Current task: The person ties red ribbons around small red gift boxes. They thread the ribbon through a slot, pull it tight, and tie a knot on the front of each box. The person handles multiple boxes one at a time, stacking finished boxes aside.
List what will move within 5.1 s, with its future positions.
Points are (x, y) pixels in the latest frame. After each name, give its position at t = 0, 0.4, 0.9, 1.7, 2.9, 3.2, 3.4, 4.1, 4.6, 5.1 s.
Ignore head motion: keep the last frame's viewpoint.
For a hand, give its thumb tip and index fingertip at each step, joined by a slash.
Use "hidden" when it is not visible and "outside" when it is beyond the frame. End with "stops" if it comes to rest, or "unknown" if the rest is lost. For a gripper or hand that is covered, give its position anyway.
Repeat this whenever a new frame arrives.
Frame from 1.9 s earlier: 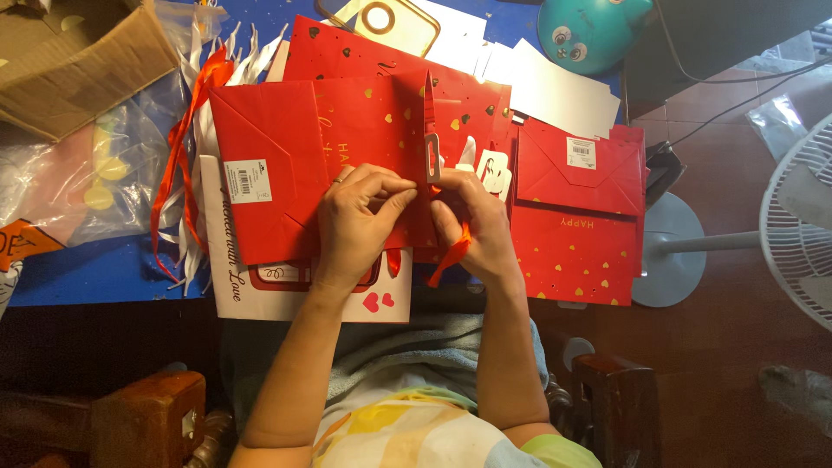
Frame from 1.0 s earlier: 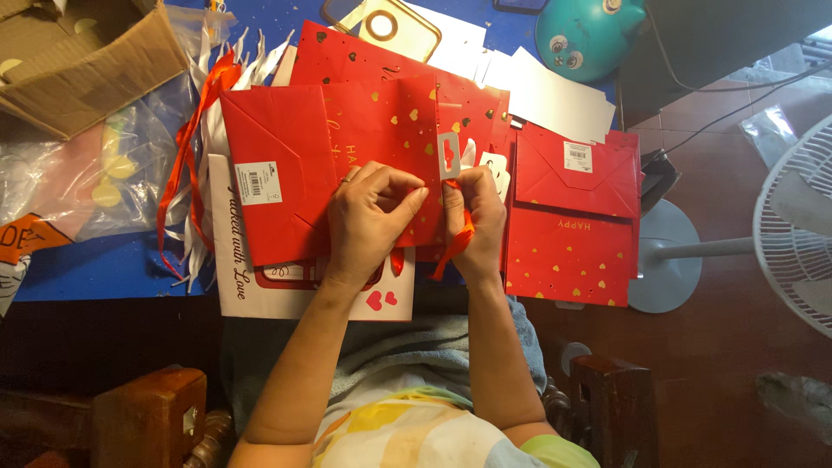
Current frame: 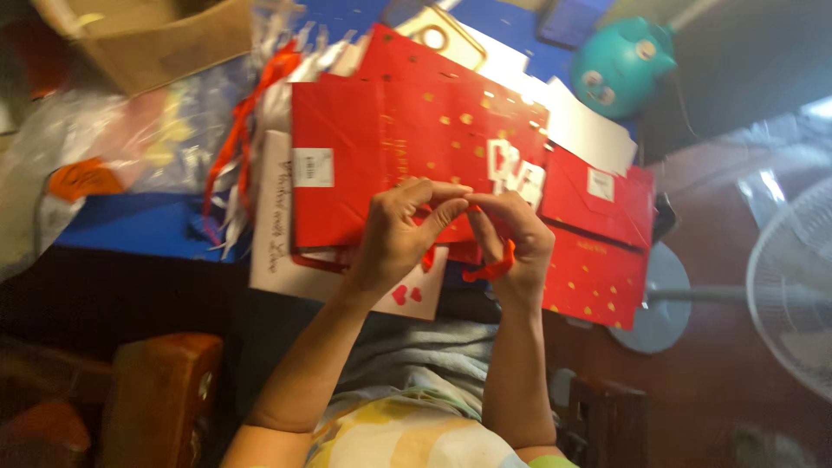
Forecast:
red ribbon: (494, 266) (310, 175) (204, 129) hidden hidden hidden hidden hidden hidden hidden
small clear tape piece: hidden hidden hidden hidden hidden hidden hidden (208, 259) (121, 250) (145, 250)
left hand: (464, 206)/(463, 192) (177, 177)/(179, 169) (137, 204)/(123, 189) (382, 212)/(320, 152) (377, 208)/(335, 149) (379, 208)/(344, 152) (378, 210)/(345, 155) (289, 239)/(272, 225) (174, 263)/(108, 271) (196, 258)/(151, 238)
right hand: (474, 211)/(471, 200) (391, 156)/(372, 154) (294, 55)/(294, 16) (391, 161)/(376, 146) (380, 165)/(380, 158) (377, 176)/(382, 170) (381, 190)/(382, 183) (249, 264)/(222, 246) (185, 250)/(159, 241) (181, 259)/(170, 236)

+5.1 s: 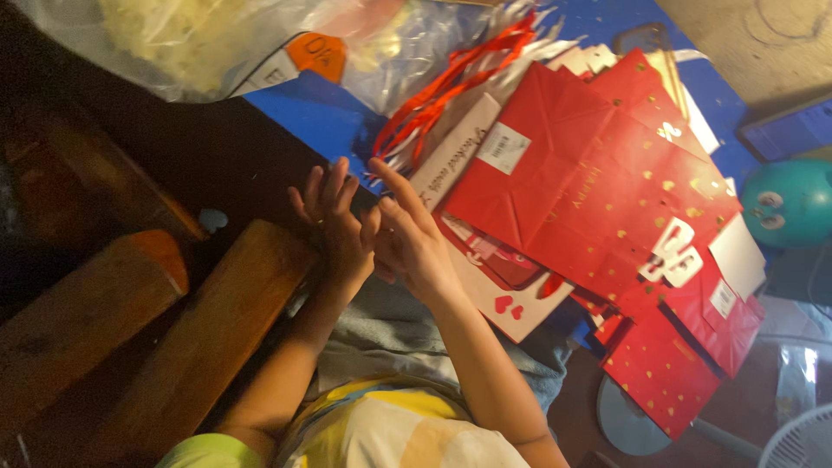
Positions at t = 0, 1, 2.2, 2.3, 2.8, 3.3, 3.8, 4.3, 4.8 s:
red Valentine's gift bag: (578, 185) (578, 185) (630, 230) (626, 228) (698, 229) (731, 235) (719, 200) (714, 221) (691, 226)
white cardboard insert: hidden hidden hidden hidden hidden hidden hidden (604, 375) (685, 319)
small clear tape piece: (373, 181) (423, 256) hidden hidden hidden hidden hidden hidden hidden
left hand: (383, 199)/(357, 163) (638, 329)/(654, 255) (651, 348)/(666, 300) (627, 334)/(651, 288) (775, 254)/(781, 269) outside outside (657, 229)/(739, 232) (595, 338)/(654, 331)
right hand: (389, 201)/(372, 168) (669, 336)/(714, 313) (597, 320)/(595, 312) (591, 316)/(588, 305) (657, 233)/(649, 218) (738, 177)/(732, 153) (698, 240)/(699, 213) (684, 414)/(705, 420) (708, 380)/(706, 373)

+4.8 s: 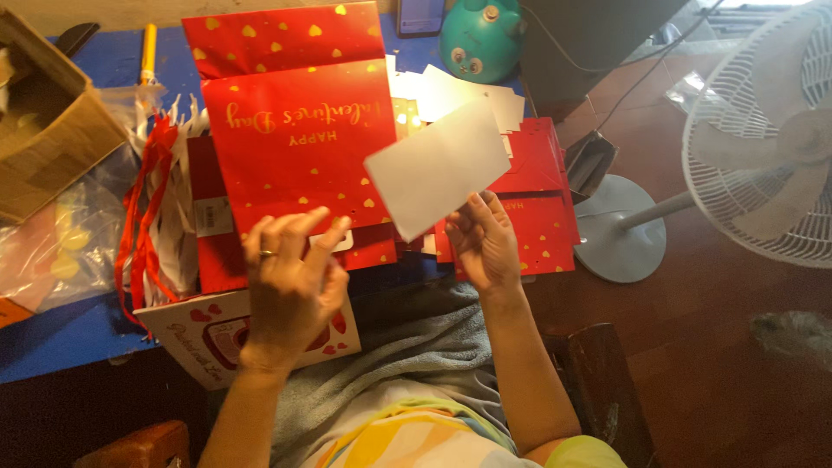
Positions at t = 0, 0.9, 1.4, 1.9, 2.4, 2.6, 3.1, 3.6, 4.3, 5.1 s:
red Valentine's gift bag: (302, 130) (313, 125) (320, 155) (336, 187) (411, 184) (483, 185) (516, 190) (504, 167) (505, 184) (505, 184)
white Packed with Love gift bag: (234, 338) (234, 338) (234, 338) (234, 338) (234, 338) (234, 338) (234, 338) (234, 338) (239, 307) (248, 213)
white cardboard insert: (438, 169) (474, 92) stops
left hand: (329, 259)/(341, 218) (252, 131)/(246, 99) (238, 129)/(199, 79) (270, 171)/(249, 142) (355, 190)/(321, 155) (445, 202)/(422, 143) (507, 204)/(504, 166) (503, 244)/(490, 230) (233, 281)/(206, 267) (273, 245)/(242, 217)
right hand: (477, 194)/(474, 191) (453, 98)/(437, 80) (394, 89)/(389, 45) (400, 144)/(393, 83) (481, 148)/(502, 96) (544, 154)/(552, 126) (530, 165)/(546, 142) (498, 162)/(497, 147) (367, 273)/(361, 265) (392, 177)/(390, 170)

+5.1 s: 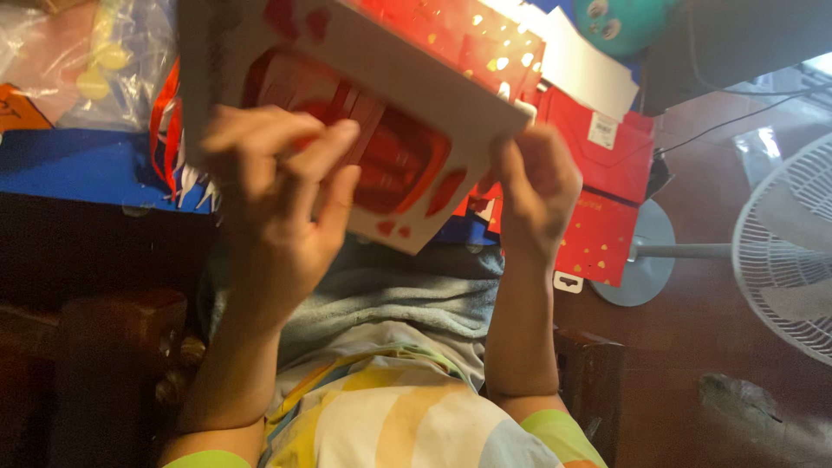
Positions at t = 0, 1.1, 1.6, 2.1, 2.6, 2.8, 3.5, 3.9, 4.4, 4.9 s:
white Packed with Love gift bag: (351, 130) (369, 95) (369, 95) (363, 93) (367, 93) (368, 92) stops
red ribbon handle: (445, 191) (453, 144) (437, 137) (427, 126) (427, 151) (425, 148) (429, 106) (432, 114) (434, 116) (427, 109)
left hand: (354, 172)/(345, 133) (464, 121)/(443, 127) (443, 114)/(431, 126) (425, 127)/(421, 138) (447, 107)/(442, 105) (439, 106)/(434, 108) (445, 111)/(436, 97) (443, 119)/(437, 105) (446, 122)/(442, 110) (439, 111)/(435, 101)
right hand: (499, 142)/(498, 132) (475, 146)/(492, 102) (457, 133)/(465, 103) (436, 122)/(449, 94) (450, 121)/(454, 104) (445, 120)/(450, 101) (448, 118)/(451, 101) (458, 118)/(456, 120) (461, 119)/(456, 117) (472, 128)/(469, 118)

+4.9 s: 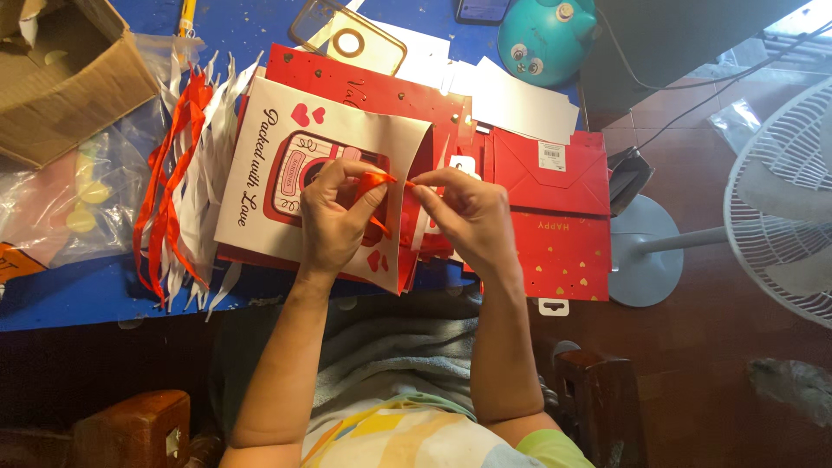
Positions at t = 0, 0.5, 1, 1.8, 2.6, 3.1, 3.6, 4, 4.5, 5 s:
red ribbon handle: (374, 185) (373, 180) (371, 178) (367, 186) (358, 184) (352, 185) (347, 184) (342, 189) (347, 189) (327, 183)
left hand: (386, 183)/(381, 176) (369, 182)/(367, 181) (406, 179)/(399, 163) (407, 185)/(400, 167) (407, 180)/(398, 163) (393, 167)/(386, 171) (410, 178)/(401, 170) (392, 163)/(385, 165) (408, 177)/(403, 172) (386, 165)/(382, 163)

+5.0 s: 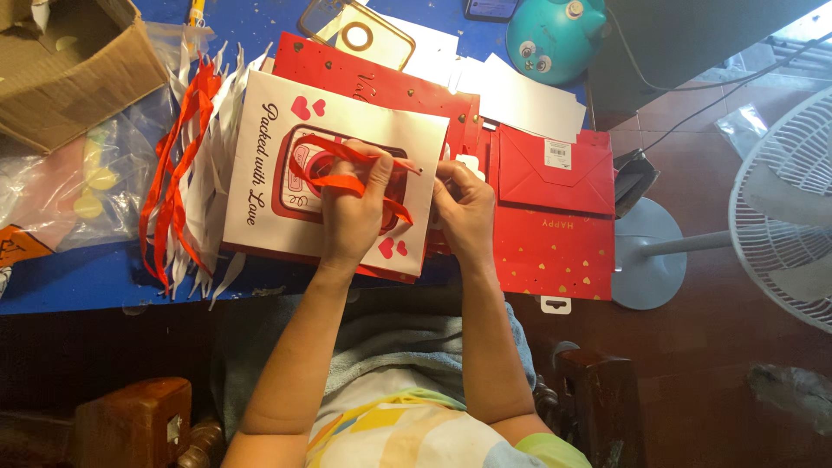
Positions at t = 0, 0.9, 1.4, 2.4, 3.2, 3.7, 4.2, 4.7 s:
white Packed with Love gift bag: (335, 173) (321, 175) (307, 172) (302, 168) stops
red ribbon handle: (331, 175) (293, 189) (287, 192) (296, 180) (401, 188) (401, 192) (303, 174) (400, 188)
left hand: (391, 159)/(387, 157) (405, 229)/(395, 207) (399, 208)/(390, 190) (394, 193)/(385, 197) stops
right hand: (428, 174)/(424, 168) (420, 194)/(416, 181) (403, 204)/(404, 193) (421, 184)/(422, 176) (421, 191)/(432, 161) (414, 185)/(417, 185) (395, 199)/(397, 180) (424, 179)/(425, 176)

